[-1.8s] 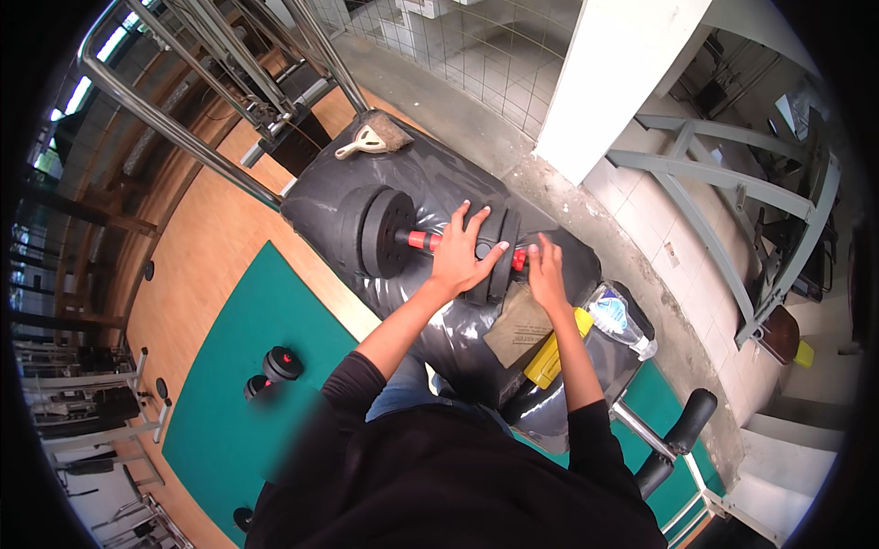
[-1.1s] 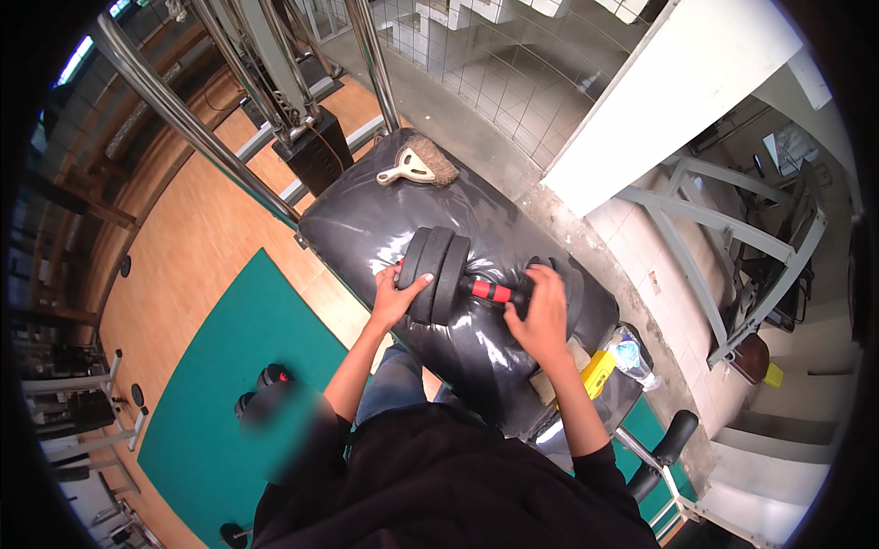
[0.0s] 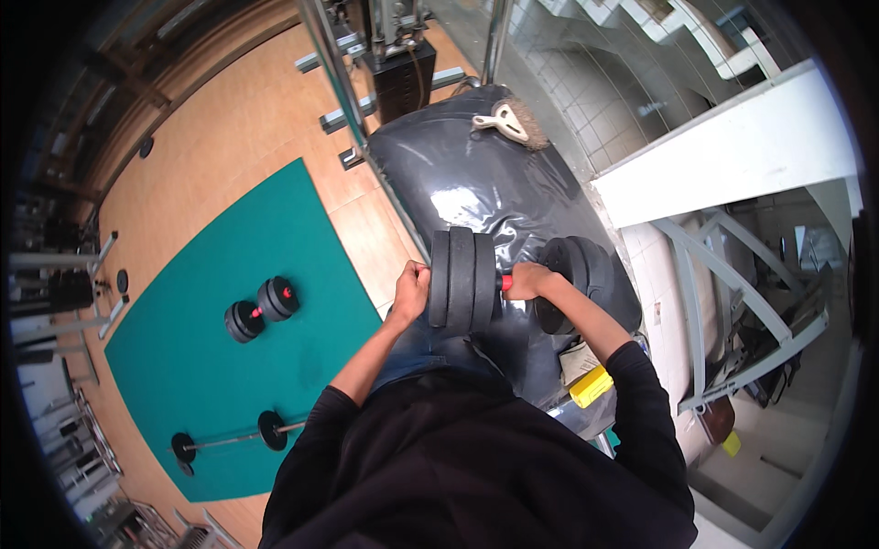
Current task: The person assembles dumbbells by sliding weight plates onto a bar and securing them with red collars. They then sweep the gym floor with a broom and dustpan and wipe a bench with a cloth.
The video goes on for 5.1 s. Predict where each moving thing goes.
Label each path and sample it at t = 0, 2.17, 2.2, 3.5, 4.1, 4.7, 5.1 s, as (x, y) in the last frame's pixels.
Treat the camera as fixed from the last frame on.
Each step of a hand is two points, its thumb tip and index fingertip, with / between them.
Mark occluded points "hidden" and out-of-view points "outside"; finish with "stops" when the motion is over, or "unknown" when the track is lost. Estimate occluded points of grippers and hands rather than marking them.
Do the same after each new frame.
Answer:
black dumbbell with red handle: (514, 284) (290, 349) (291, 349) (278, 351) stops
left hand: (426, 267)/(426, 269) (265, 362)/(270, 361) (266, 362)/(271, 361) (284, 418)/(289, 423) (308, 400)/(306, 399) (384, 359)/(383, 356) (515, 343)/(515, 339)
right hand: (506, 296)/(520, 285) (297, 353)/(301, 345) (297, 354)/(301, 346) (324, 338)/(323, 333) (421, 387)/(429, 385) (469, 429)/(470, 431) (555, 394)/(561, 396)

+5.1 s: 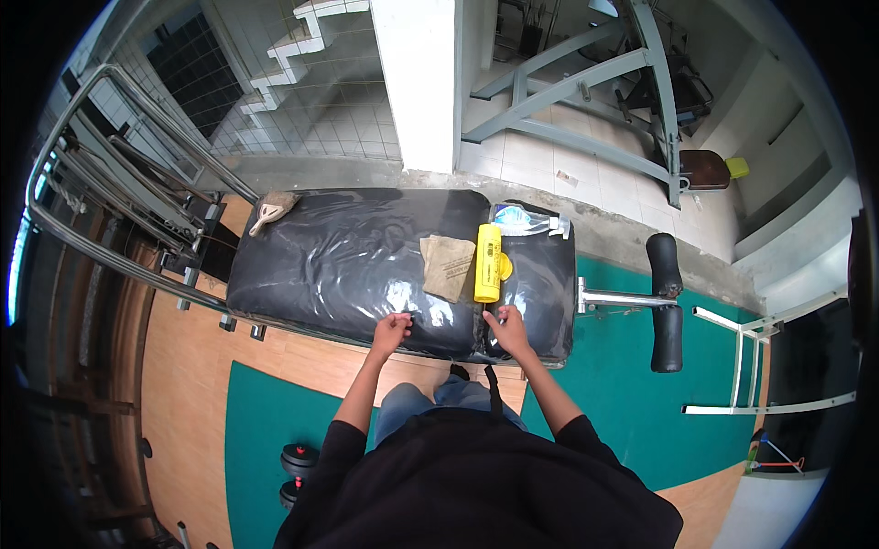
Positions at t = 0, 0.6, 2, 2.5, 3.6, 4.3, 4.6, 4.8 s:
yellow spray can: (488, 262) (495, 264) (515, 283) stops
cream hand brush: (272, 210) (272, 210) (272, 210) (272, 210) (274, 211) (262, 244) (244, 232) (263, 227)
gray dustpan: hidden hidden hidden hidden (284, 235) (278, 270) (282, 266) (301, 270)
left hand: (407, 318)/(408, 316) (431, 282)/(422, 282) (360, 322)/(363, 337) (293, 357)/(299, 362) (277, 239)/(287, 246) (269, 269)/(295, 281) (275, 279)/(291, 296) (285, 284)/(298, 301)
right hand: (484, 314)/(501, 310) (485, 299)/(501, 298) (456, 296)/(464, 281) (345, 311)/(343, 301) (282, 253)/(275, 245) (281, 289)/(279, 288) (278, 265)/(273, 256) (291, 245)/(294, 234)

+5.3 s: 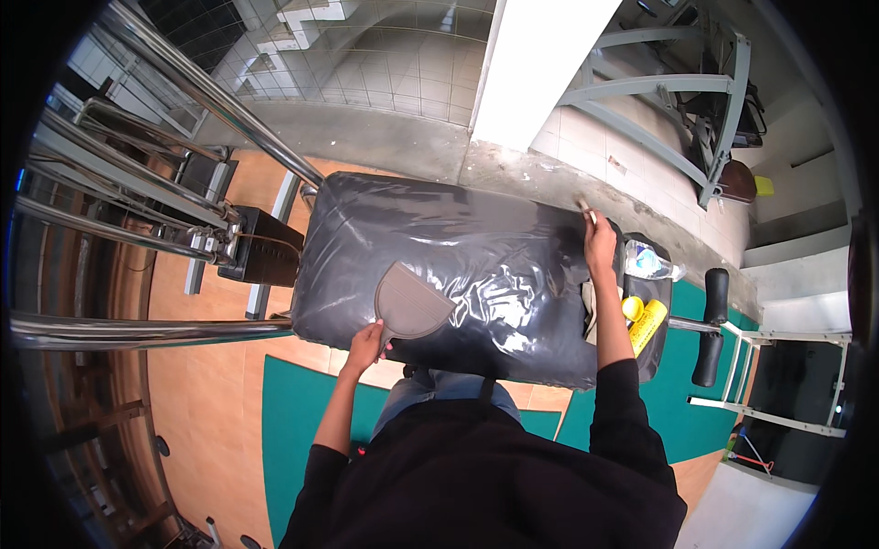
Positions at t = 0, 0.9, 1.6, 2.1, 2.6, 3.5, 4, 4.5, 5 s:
cream hand brush: (586, 211) (398, 266) (326, 189) (340, 175) (285, 250) (289, 384) (330, 386) (371, 386) (440, 397)
gray dustpan: (411, 303) (327, 313) (332, 367) (350, 369) (347, 379) (342, 371) (363, 378) (392, 379) (376, 403)
left hand: (381, 320)/(389, 335) (314, 347)/(331, 358) (319, 404)/(338, 408) (341, 405)/(347, 408) (335, 414)/(342, 413) (334, 391)/(339, 390) (350, 397)/(355, 397) (378, 402)/(380, 398) (356, 430)/(360, 428)
right hand: (587, 219)/(591, 205) (392, 296)/(388, 291) (363, 201)/(357, 196) (365, 185)/(358, 179) (313, 255)/(304, 258) (336, 367)/(325, 364) (384, 386)/(375, 382) (409, 389)/(405, 384) (468, 371)/(474, 365)

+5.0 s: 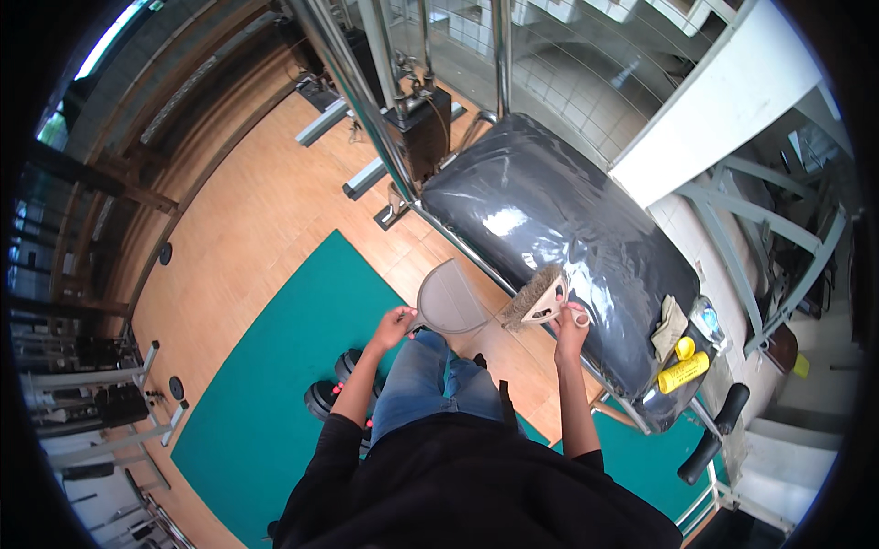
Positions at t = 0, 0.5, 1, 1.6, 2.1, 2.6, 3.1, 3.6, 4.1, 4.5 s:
cream hand brush: (541, 301) (459, 232) (357, 230) (335, 177) (337, 160) (317, 112) (340, 34) (344, 34) (338, 28) (333, 44)
gray dustpan: (450, 299) (369, 263) (299, 248) (285, 173) (283, 134) (279, 94) (288, 87) (299, 94) (326, 88) (337, 77)
left hand: (414, 312)/(415, 315) (340, 286)/(346, 289) (280, 272)/(286, 276) (262, 194)/(269, 198) (262, 147)/(267, 152) (258, 104)/(262, 110) (264, 96)/(269, 100) (276, 99)/(280, 104) (307, 92)/(310, 98) (319, 85)/(321, 89)
right hand: (560, 305)/(566, 304) (473, 231)/(481, 228) (365, 212)/(368, 212) (342, 162)/(347, 162) (351, 145)/(353, 148) (326, 103)/(332, 103) (346, 25)/(351, 22) (347, 28)/(351, 25) (341, 32)/(341, 29) (333, 54)/(331, 52)

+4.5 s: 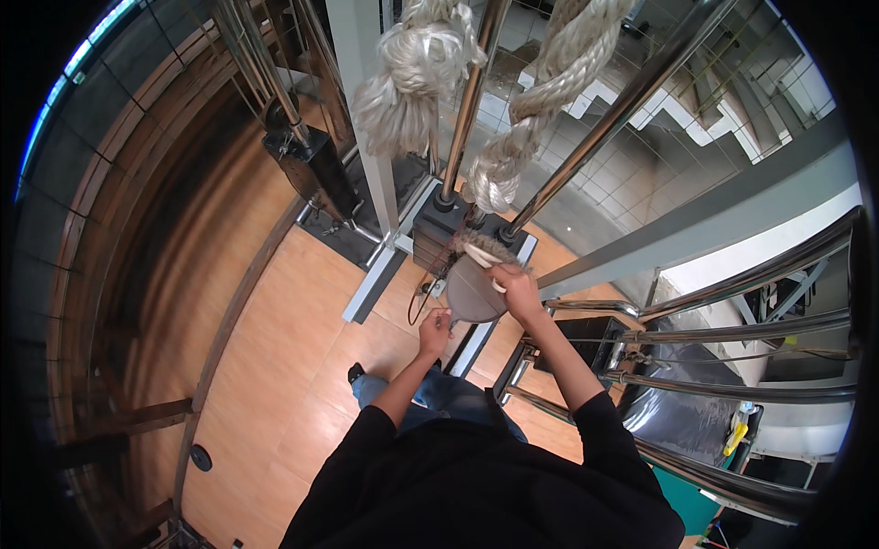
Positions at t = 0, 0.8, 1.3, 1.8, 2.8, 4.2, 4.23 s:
cream hand brush: (483, 255) (476, 277) (497, 249) (503, 246) (494, 258) (433, 220) (427, 227)
gray dustpan: (474, 292) (458, 302) (460, 315) (463, 290) (472, 288) (394, 250) (398, 252)
left hand: (449, 310)/(450, 311) (432, 321)/(433, 322) (433, 329)/(435, 330) (438, 309)/(439, 310) (444, 304)/(445, 306) (363, 261)/(365, 265) (370, 261)/(373, 265)
right hand: (497, 284)/(489, 276) (499, 288)/(485, 280) (505, 277)/(495, 270) (514, 234)/(516, 232) (512, 279)/(506, 276) (428, 234)/(423, 227) (426, 245)/(421, 238)

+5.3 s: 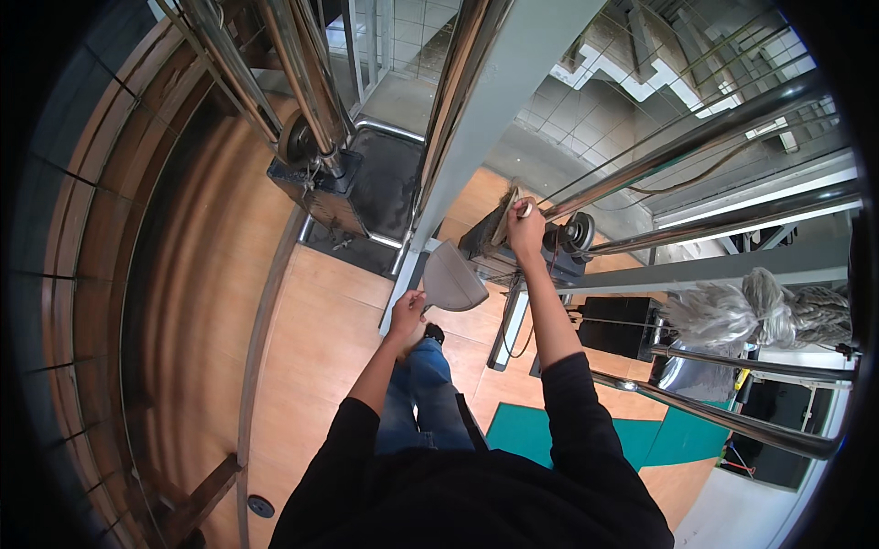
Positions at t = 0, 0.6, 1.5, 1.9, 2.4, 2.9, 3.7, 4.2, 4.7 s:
cream hand brush: (508, 220) (499, 240) (501, 268) (544, 253) (549, 248) (548, 246) (510, 198) (499, 185) (428, 268)
gray dustpan: (450, 280) (439, 289) (396, 306) (390, 305) (403, 297) (414, 291) (462, 266) (438, 277) (409, 270)
left hand: (424, 292)/(424, 294) (410, 306)/(411, 306) (364, 326)/(368, 327) (357, 328)/(362, 329) (369, 320)/(373, 321) (380, 312)/(384, 312) (430, 282)/(431, 282) (406, 295)/(408, 297) (383, 293)/(387, 294)
right hand: (514, 209)/(517, 207) (504, 227)/(509, 227) (490, 289)/(489, 280) (552, 259)/(554, 262) (557, 223)/(560, 223) (549, 247)/(552, 246) (507, 225)/(510, 222) (498, 246)/(495, 239) (457, 285)/(455, 278)

